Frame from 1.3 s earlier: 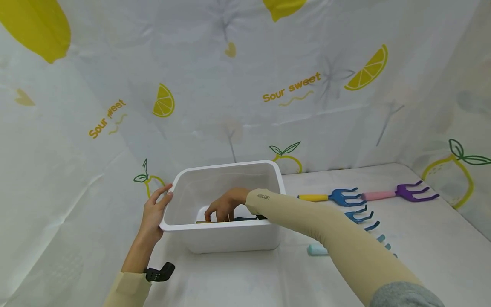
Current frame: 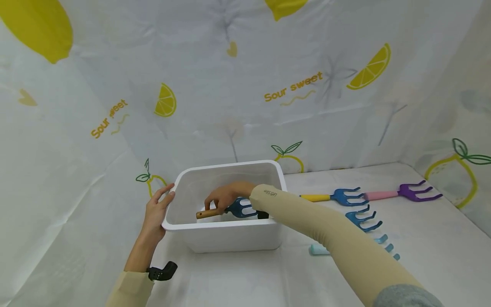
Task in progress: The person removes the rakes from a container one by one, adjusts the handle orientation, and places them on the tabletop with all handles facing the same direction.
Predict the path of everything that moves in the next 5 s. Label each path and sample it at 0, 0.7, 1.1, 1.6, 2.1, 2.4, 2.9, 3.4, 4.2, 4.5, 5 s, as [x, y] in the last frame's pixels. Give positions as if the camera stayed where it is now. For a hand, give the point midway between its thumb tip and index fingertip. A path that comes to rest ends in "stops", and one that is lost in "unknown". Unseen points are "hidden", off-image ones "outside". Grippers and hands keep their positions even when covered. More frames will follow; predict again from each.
blue rake with wooden handle: [229, 210] [228, 202] [230, 195] [243, 180] [270, 179] [291, 185] [358, 201] [402, 208] [420, 215] [416, 218] [415, 218]
right hand: [218, 215] [219, 207] [220, 200] [230, 185] [255, 182] [278, 188] [342, 202] [384, 208] [407, 217] [402, 219] [399, 220]

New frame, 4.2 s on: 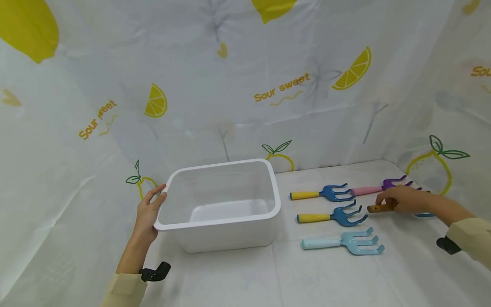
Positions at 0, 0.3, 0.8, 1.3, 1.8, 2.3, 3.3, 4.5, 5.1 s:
right hand: [390, 211] [385, 212] [383, 214] [380, 213] [371, 198] [342, 186] [278, 175] [236, 183] [221, 185]

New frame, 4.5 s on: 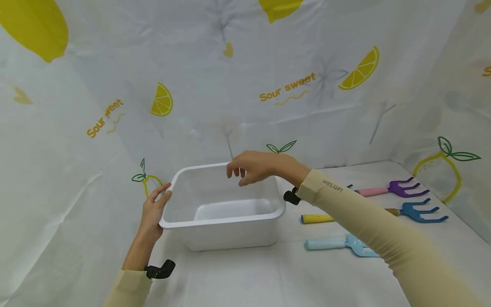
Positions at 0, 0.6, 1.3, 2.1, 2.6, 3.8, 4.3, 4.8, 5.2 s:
green rake with wooden handle: hidden hidden hidden hidden hidden hidden [226, 214] [221, 199] [228, 183]
right hand: [241, 182] [226, 185] [226, 203] [230, 220] [223, 230] [217, 235] [216, 222] [218, 205] [226, 187]

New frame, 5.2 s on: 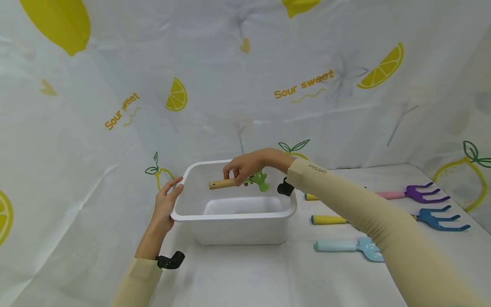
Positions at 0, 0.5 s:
green rake with wooden handle: [240, 181] [262, 177]
right hand: [238, 185] [258, 181]

